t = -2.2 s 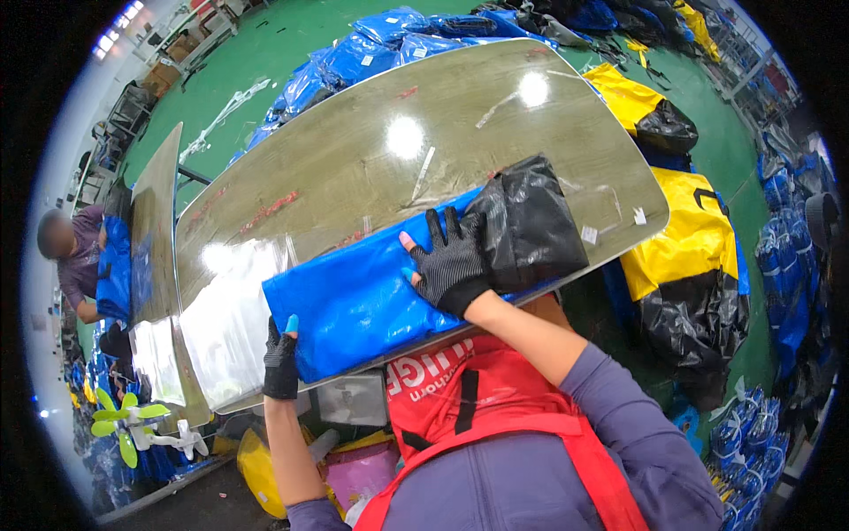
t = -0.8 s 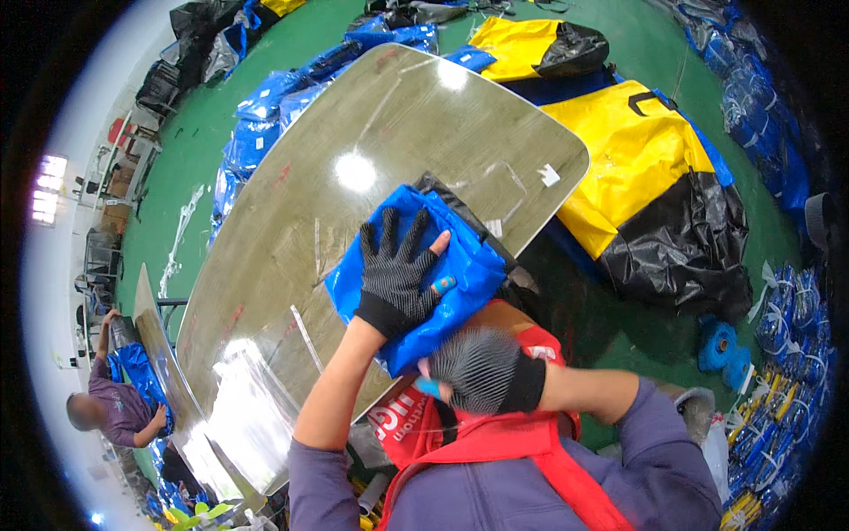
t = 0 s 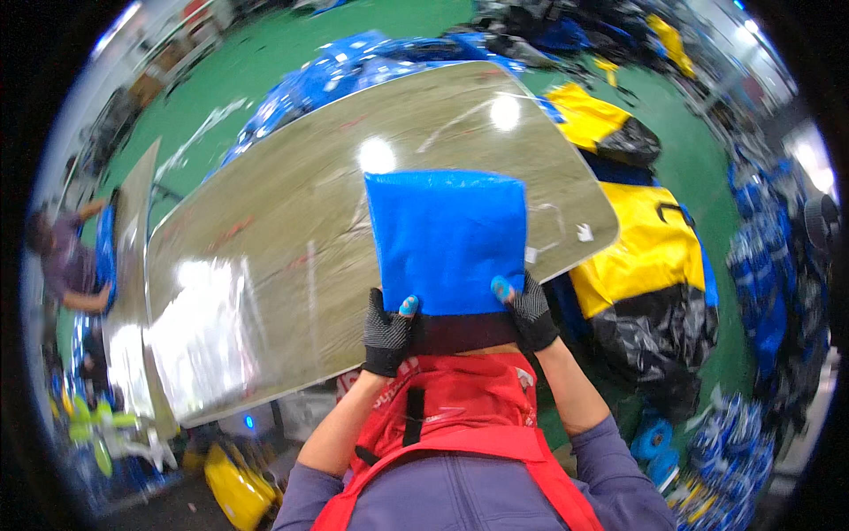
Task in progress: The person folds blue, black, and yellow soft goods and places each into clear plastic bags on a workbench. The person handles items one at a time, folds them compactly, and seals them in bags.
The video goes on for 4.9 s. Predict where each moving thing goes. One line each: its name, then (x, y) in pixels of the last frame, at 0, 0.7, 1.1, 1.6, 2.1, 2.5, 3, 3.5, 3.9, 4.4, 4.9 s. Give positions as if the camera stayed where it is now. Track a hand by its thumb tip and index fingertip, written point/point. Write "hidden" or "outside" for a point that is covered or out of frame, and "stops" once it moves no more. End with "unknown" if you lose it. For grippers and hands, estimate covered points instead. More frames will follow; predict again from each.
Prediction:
blue and black tarp bag: (448, 259) (428, 369) (438, 338) (413, 287) (377, 294) (459, 276) (467, 308) (378, 389) (383, 385) (381, 388) (372, 393)
clear plastic bag: (245, 316) (245, 316) (253, 325) (253, 328) (263, 324) (308, 309) (307, 307) (314, 285) (352, 259) (365, 270) (363, 276)
left hand: (406, 292)/(395, 279) (414, 326)/(395, 279) (339, 313)/(318, 284) (298, 304)/(291, 304) (282, 304)/(279, 304) (357, 308)/(353, 304) (354, 305)/(351, 300) (347, 340)/(347, 329) (333, 354)/(307, 326) (317, 341)/(320, 339) (316, 343)/(316, 334)
right hand: (496, 289)/(500, 265) (477, 354)/(462, 312) (490, 324)/(478, 296) (464, 262)/(457, 242) (414, 260)/(410, 250) (522, 257)/(516, 236) (515, 289)/(508, 268) (403, 292)/(400, 296) (428, 308)/(423, 309) (440, 348)/(444, 347) (417, 367)/(422, 355)

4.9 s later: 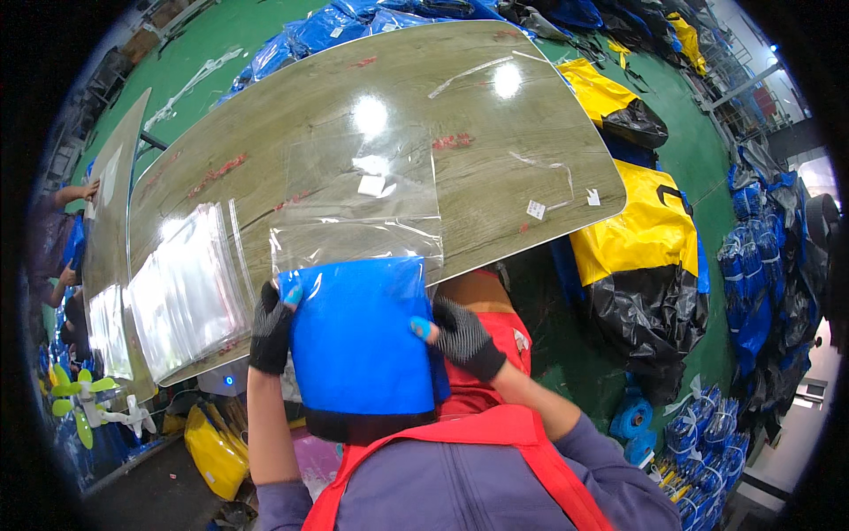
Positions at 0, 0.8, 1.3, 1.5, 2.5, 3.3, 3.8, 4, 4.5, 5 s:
blue and black tarp bag: (363, 348) (425, 333) (420, 340) (426, 333) (402, 343) (398, 343) (407, 312) (435, 306) (405, 321) (401, 322)
clear plastic bag: (361, 219) (429, 215) (414, 272) (423, 269) (397, 288) (392, 319) (407, 312) (440, 313) (408, 328) (401, 328)
left hand: (304, 291)/(304, 282) (350, 322)/(341, 299) (360, 392)/(362, 373) (347, 357)/(346, 328) (352, 346)/(358, 320) (348, 329)/(356, 313) (360, 368)/(353, 339) (364, 326)/(344, 283) (336, 296)/(311, 256) (323, 292)/(326, 290)
right hand: (415, 320)/(418, 308) (483, 300)/(472, 291) (477, 388)/(471, 369) (478, 345)/(469, 323) (461, 351)/(444, 311) (441, 336)/(436, 308) (490, 325)/(457, 291) (492, 218)/(456, 202) (455, 280)/(463, 226) (461, 267)/(452, 259)

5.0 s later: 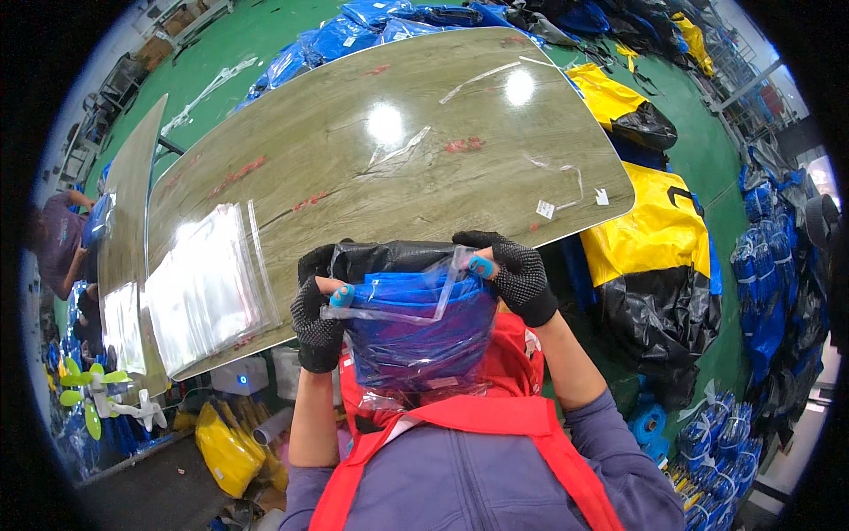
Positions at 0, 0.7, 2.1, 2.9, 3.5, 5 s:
blue and black tarp bag: (414, 316) (422, 282) (422, 305) (419, 308) (412, 309) (405, 315)
clear plastic bag: (414, 323) (427, 267) (418, 290) (415, 282) (409, 286) (404, 308)
left hand: (339, 287)/(341, 286) (341, 155)/(335, 133) (344, 235)/(342, 242) (324, 220)/(337, 208) (313, 218)/(332, 212) (310, 311)/(324, 293)
right hand: (472, 263)/(463, 256) (399, 148)/(372, 144) (458, 186)/(458, 198) (354, 203)/(350, 194) (356, 211)/(335, 194) (493, 257)/(469, 245)

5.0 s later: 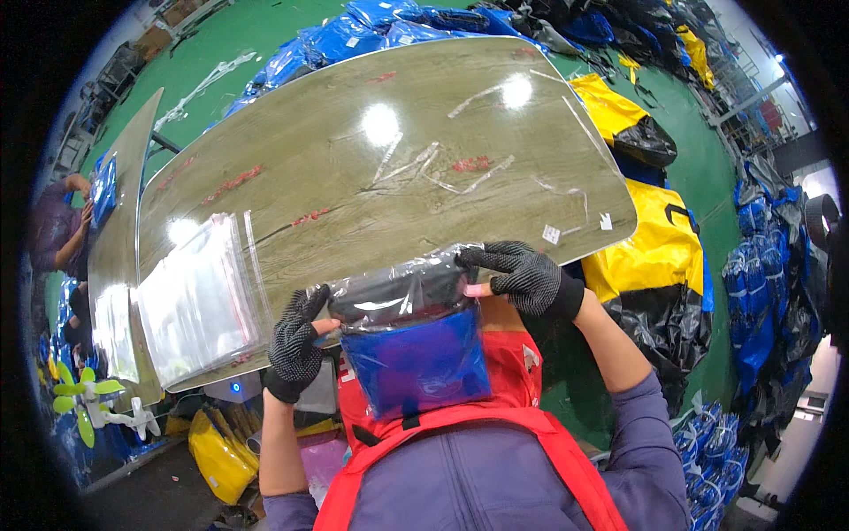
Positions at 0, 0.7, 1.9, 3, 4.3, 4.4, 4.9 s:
yellow and black tarp bag: (650, 281) (650, 281) (604, 197) (439, 207) (409, 238) (409, 238) (402, 253)
left hand: (313, 335)/(327, 318) (369, 358)/(351, 311) (370, 100)/(416, 103) (199, 242)/(184, 228) (527, 272)/(534, 221) (528, 273)/(532, 221) (539, 383)/(559, 356)
right hand: (500, 286)/(477, 273) (381, 182)/(372, 143) (507, 344)/(501, 331) (632, 134)/(627, 137) (585, 251)/(611, 191) (598, 250)/(617, 199) (488, 169)/(501, 136)

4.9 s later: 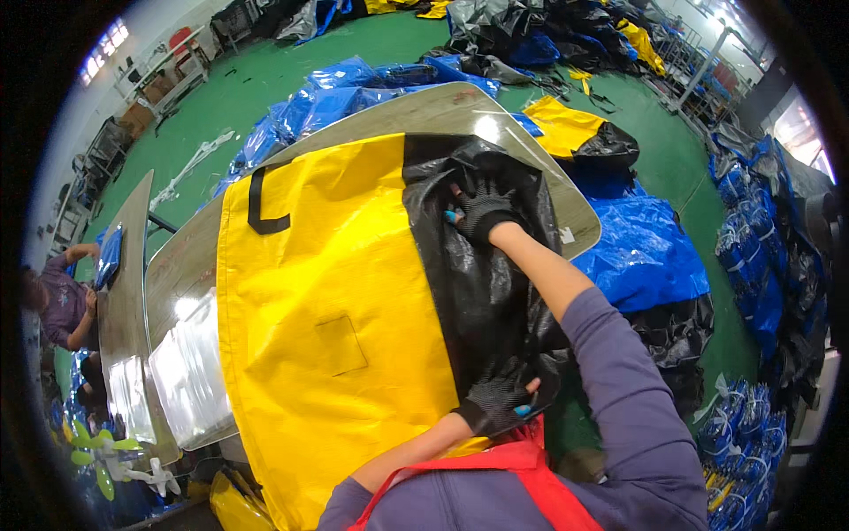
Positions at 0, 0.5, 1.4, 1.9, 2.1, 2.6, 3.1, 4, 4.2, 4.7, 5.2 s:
yellow and black tarp bag: (385, 305) (386, 284) (394, 270) (394, 310) (401, 304) (413, 317) (405, 291) (409, 297) (413, 293) (423, 287) (430, 280)
left hand: (530, 403)/(545, 374) (231, 241)/(216, 255) (436, 235)/(432, 199) (319, 293)/(318, 263) (316, 298)/(301, 261) (439, 262)/(441, 227) (391, 337)/(406, 303) (284, 360)/(266, 324) (304, 330)/(294, 306) (439, 298)/(440, 254) (448, 315)/(459, 282)
right hand: (446, 214)/(454, 181) (457, 192)/(472, 170) (442, 131)/(429, 111) (485, 260)/(464, 249) (472, 227)/(464, 187) (530, 355)/(511, 306) (474, 248)/(477, 245) (497, 275)/(504, 267) (493, 276)/(499, 264) (523, 290)/(527, 242) (473, 217)/(492, 216)

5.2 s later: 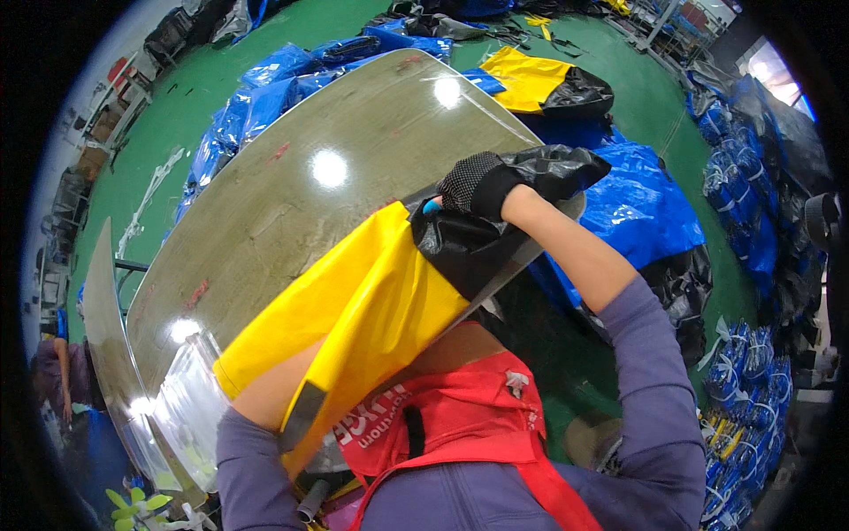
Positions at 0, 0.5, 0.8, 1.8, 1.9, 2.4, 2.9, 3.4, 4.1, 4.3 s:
yellow and black tarp bag: (398, 285) (379, 294) (381, 281) (416, 273) (421, 274) (347, 321) (348, 346) (361, 336) (377, 302) (393, 299)
left hand: (426, 317)/(432, 280) (259, 400)/(250, 379) (243, 387)/(240, 381) (472, 280)/(462, 228) (480, 275)/(464, 222) (478, 277)/(471, 235) (391, 323)/(360, 277) (281, 383)/(244, 364) (332, 391)/(318, 338) (431, 330)/(431, 273)
right hand: (433, 209)/(457, 201) (425, 193)/(447, 187) (439, 185)/(465, 183) (500, 178)/(502, 150) (505, 181)/(511, 151) (426, 265)/(426, 214) (397, 309)/(389, 253) (347, 339)/(332, 289) (365, 375)/(342, 346) (386, 363)/(356, 336)

